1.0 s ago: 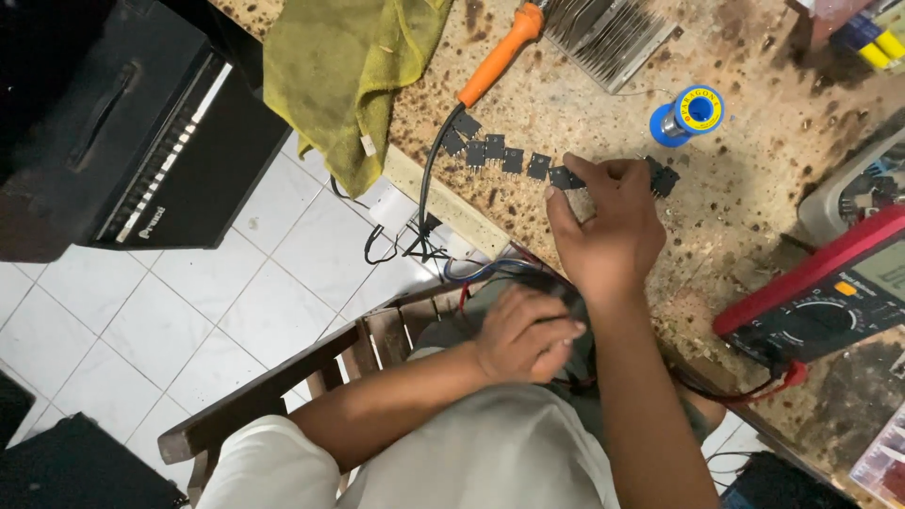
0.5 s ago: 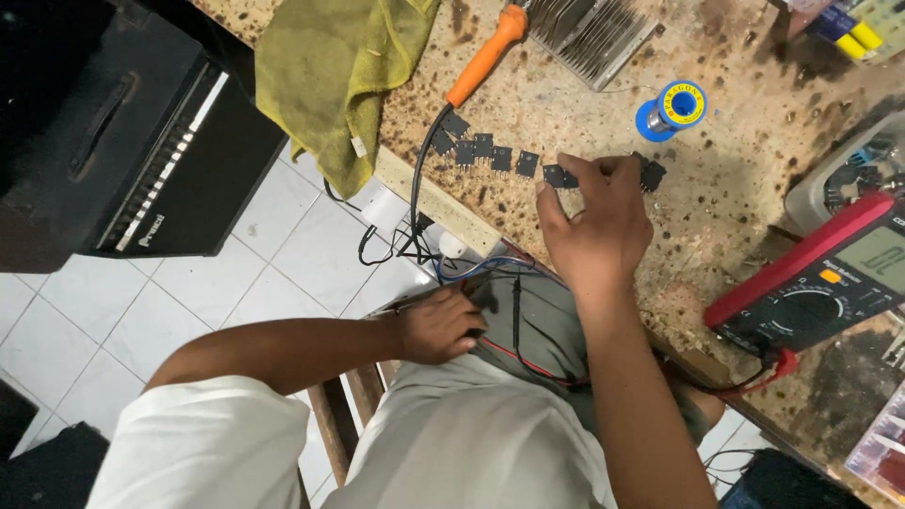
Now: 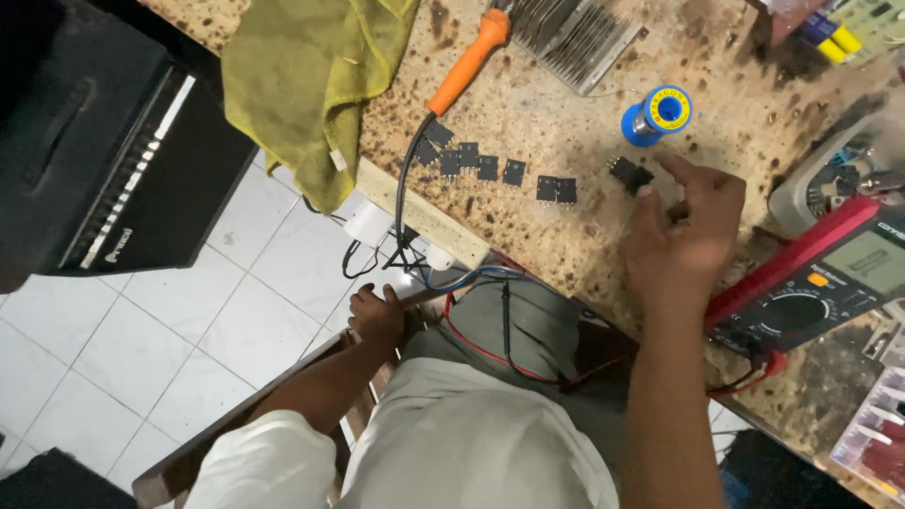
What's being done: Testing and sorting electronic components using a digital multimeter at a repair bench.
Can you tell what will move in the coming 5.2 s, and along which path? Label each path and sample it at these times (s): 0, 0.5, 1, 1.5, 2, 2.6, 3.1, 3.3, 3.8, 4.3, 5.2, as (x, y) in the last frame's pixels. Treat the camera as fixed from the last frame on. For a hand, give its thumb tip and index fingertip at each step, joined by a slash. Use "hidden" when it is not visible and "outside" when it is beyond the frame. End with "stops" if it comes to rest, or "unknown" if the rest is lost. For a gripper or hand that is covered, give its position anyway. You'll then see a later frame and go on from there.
stack of black transistors: (631, 174) (647, 190) (653, 204) (689, 236) outside outside outside hidden hidden hidden hidden
black power transistor: (450, 163) (450, 163) (450, 163) (450, 163) (450, 163) (450, 163) (450, 163) (450, 163) (450, 163) (450, 163) (484, 174)
left hand: (387, 287)/(370, 286) (397, 287)/(386, 283) (400, 292)/(394, 286) (402, 294)/(399, 291) (402, 292)/(405, 292) (401, 294)/(408, 302) (397, 292)/(404, 296) (395, 292)/(402, 297) (394, 291)/(394, 292) stops
right hand: (656, 190)/(667, 154) (641, 175)/(650, 160) (636, 194)/(648, 176) (691, 229)/(709, 213) outside outside outside outside (562, 213)/(570, 176) (519, 183)/(524, 152) (453, 173)/(470, 149)

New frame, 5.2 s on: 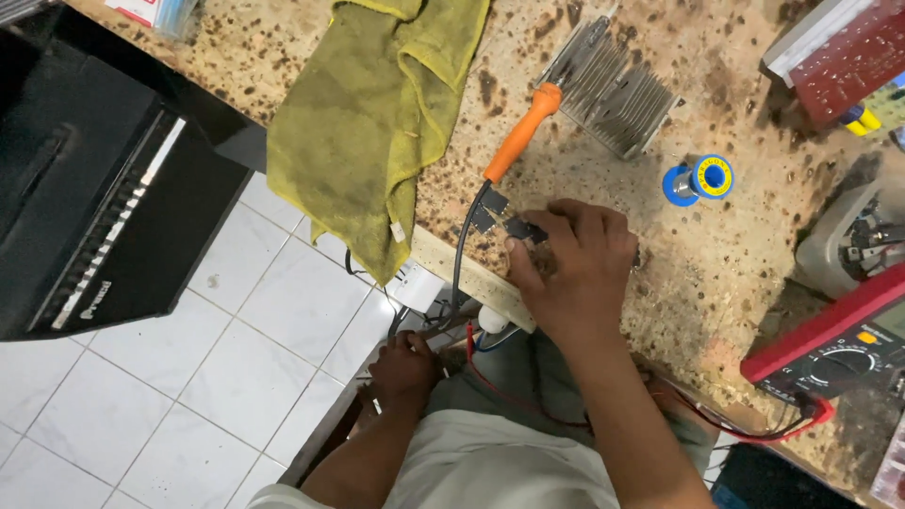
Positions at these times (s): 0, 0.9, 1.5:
black power transistor: (518, 228) (515, 222) (493, 197)
right hand: (511, 240)/(528, 216) (496, 224)/(523, 203) (645, 447)/(640, 474)

